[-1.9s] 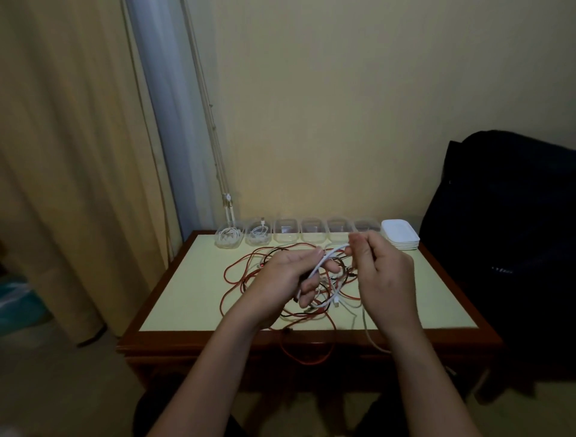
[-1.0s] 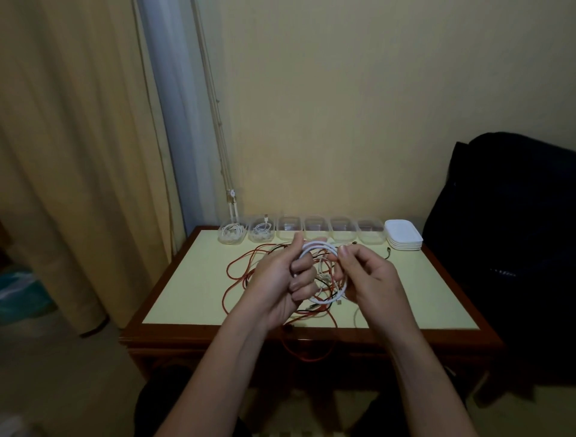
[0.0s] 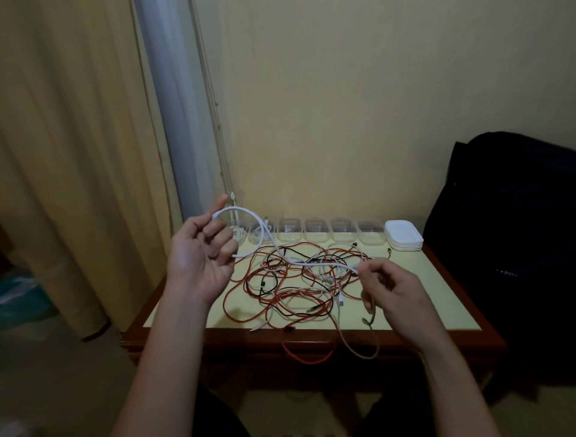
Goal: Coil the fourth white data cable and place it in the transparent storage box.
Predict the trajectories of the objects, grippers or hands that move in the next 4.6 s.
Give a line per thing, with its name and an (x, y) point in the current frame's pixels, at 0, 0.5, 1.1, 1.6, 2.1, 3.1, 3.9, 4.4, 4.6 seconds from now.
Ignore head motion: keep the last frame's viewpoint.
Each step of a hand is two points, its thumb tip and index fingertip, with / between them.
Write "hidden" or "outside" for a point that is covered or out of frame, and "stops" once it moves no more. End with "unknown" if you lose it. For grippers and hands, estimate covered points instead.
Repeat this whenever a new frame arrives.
white data cable: (263, 236) (262, 227) (305, 277) (315, 273) (318, 271) (246, 241) (316, 287) (311, 268) (312, 267)
left hand: (215, 218)/(231, 199) (224, 212)/(232, 196) (291, 245)/(298, 224) (298, 233)/(329, 234) (301, 234)/(321, 231) (207, 229)/(225, 211) (307, 253)/(325, 247) (294, 231)/(321, 225) (297, 228)/(320, 227)
right hand: (357, 270)/(354, 277) (358, 281)/(352, 298) (326, 280)/(327, 305) (337, 240)/(328, 256) (328, 240)/(316, 262) (360, 278)/(363, 285) (328, 245)/(329, 272) (324, 237)/(315, 268) (320, 233)/(322, 266)

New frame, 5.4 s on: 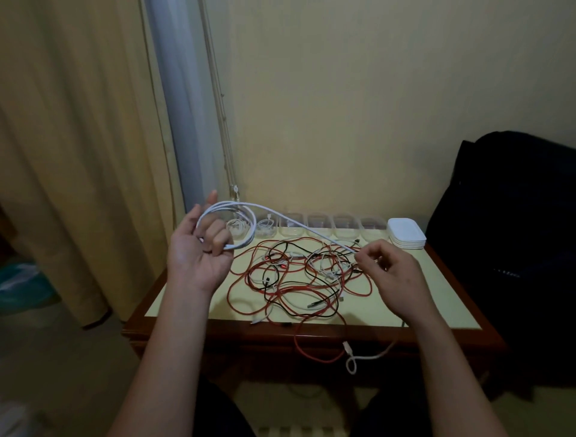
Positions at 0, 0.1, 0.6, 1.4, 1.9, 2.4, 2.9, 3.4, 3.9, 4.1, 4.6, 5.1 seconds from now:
white data cable: (236, 223) (238, 221) (292, 235) (324, 258) (318, 261) (317, 257) (263, 233) (255, 234) (324, 274) (327, 283) (325, 271) (326, 274)
left hand: (203, 206)/(219, 192) (207, 208)/(220, 191) (269, 214)/(280, 197) (306, 222)/(332, 218) (303, 222)/(324, 218) (298, 216)/(319, 215) (228, 199)/(246, 194) (237, 214)/(242, 196) (321, 253)/(339, 244) (328, 238)/(331, 253) (310, 237)/(324, 235) (309, 241)/(327, 237)
right hand: (356, 255)/(358, 262) (355, 255)/(356, 264) (326, 255)/(332, 282) (345, 229)/(332, 263) (339, 221)/(330, 265) (336, 218)/(324, 254) (338, 262)/(338, 273) (353, 271)/(355, 283) (335, 243)/(334, 257) (331, 242)/(339, 251) (347, 241)/(329, 248) (356, 250)/(352, 245)

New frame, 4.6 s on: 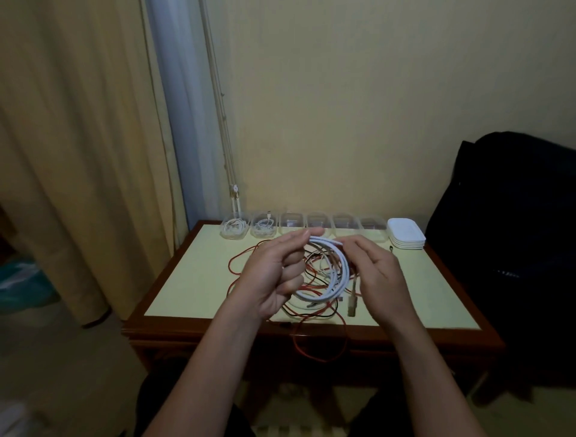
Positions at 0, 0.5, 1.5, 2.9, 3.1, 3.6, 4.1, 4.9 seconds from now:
white data cable: (324, 270) (326, 273) (313, 259) (328, 241) (330, 240) (324, 263) (304, 257) (310, 270)
left hand: (309, 236)/(323, 234) (309, 240)/(326, 236) (300, 227)/(311, 225) (304, 206)/(319, 205) (304, 204)/(320, 204) (317, 229)/(333, 231) (293, 221)/(297, 222) (289, 250)/(308, 251)
right hand: (346, 240)/(328, 248) (355, 250)/(351, 244) (328, 276)/(318, 257) (344, 247)/(340, 240) (344, 249)/(337, 243) (329, 267)/(332, 246) (324, 272)/(337, 280) (333, 273)/(330, 268)

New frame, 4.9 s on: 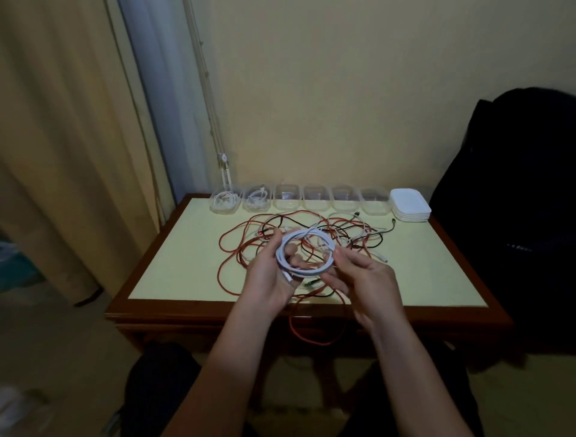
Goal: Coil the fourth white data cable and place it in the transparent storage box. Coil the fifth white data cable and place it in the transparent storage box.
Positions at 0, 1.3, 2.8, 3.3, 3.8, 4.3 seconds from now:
white data cable: (306, 251) (276, 202) (251, 196) (256, 193) stops
left hand: (282, 229)/(304, 230) (219, 223)/(215, 233) (234, 223)/(220, 218) (236, 224)/(219, 219) (260, 239)/(252, 232) (269, 268)/(274, 260)
right hand: (333, 255)/(329, 249) (287, 198)/(283, 196) (250, 197)/(255, 188) (255, 205)/(256, 194) (283, 264)/(301, 267) (290, 280)/(299, 281)

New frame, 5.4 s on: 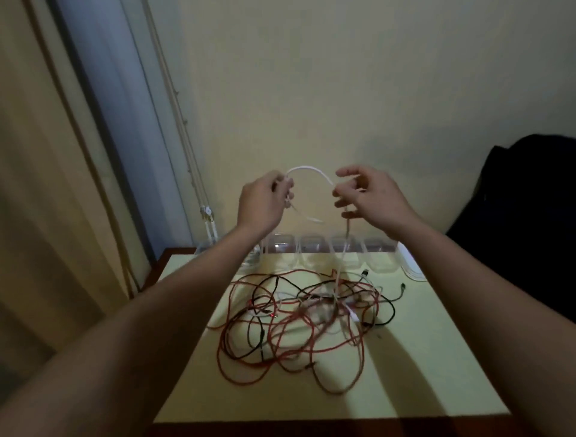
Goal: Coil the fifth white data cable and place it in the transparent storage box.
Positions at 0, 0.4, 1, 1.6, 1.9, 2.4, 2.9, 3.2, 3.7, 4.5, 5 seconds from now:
white data cable: (324, 177) (320, 171) (333, 178) (344, 194) (346, 173) (358, 209) (387, 256) (309, 263) (360, 293) (331, 392) outside
tangle of red, black and white cables: (301, 320) (296, 324) (317, 327) (317, 327) (302, 327) (308, 334) stops
left hand: (287, 179)/(291, 189) (308, 119)/(307, 127) (295, 180)/(294, 186) (351, 210)/(341, 222) (358, 178)/(350, 190) (302, 208)/(319, 225) (295, 209)/(302, 218) (319, 220)/(323, 231) (326, 292)/(343, 314) (232, 375)/(271, 356) outside
right hand: (341, 188)/(336, 181) (312, 257)/(314, 252) (375, 173)/(365, 180) (371, 181)/(362, 188) (329, 267)/(333, 271) (366, 187)/(365, 203) (402, 214)/(405, 231) (364, 241)/(374, 242) (381, 277)/(382, 307) outside outside

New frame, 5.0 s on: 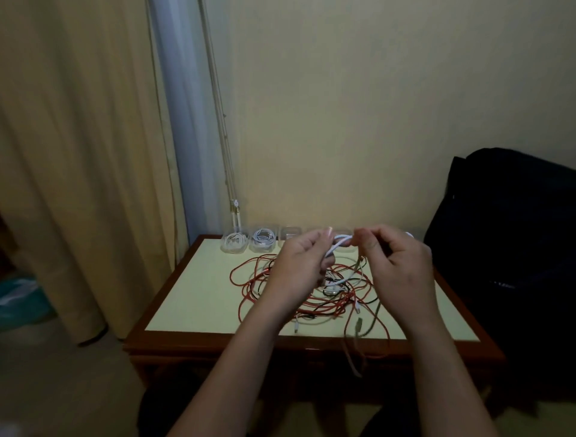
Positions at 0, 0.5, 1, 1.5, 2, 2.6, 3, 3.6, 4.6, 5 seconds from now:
white data cable: (340, 245) (336, 266) (331, 267) (262, 227) (271, 236) (327, 273) (330, 278) (315, 274) (277, 270) (320, 285)
left hand: (329, 229)/(351, 241) (330, 231)/(336, 249) (314, 231)/(336, 231) (223, 213)/(241, 197) (242, 215)/(253, 199) (311, 251)/(332, 247) (319, 246)/(341, 244) (297, 244)/(312, 242) (256, 229)/(258, 210) (316, 259)/(335, 262)
right hand: (360, 230)/(351, 242) (344, 240)/(340, 249) (338, 242)/(337, 253) (375, 249)/(374, 252) (355, 262)/(355, 274) (349, 247)/(345, 280) (348, 249)/(332, 275) (339, 258)/(352, 284) (318, 285)/(319, 302) (330, 261)/(321, 274)

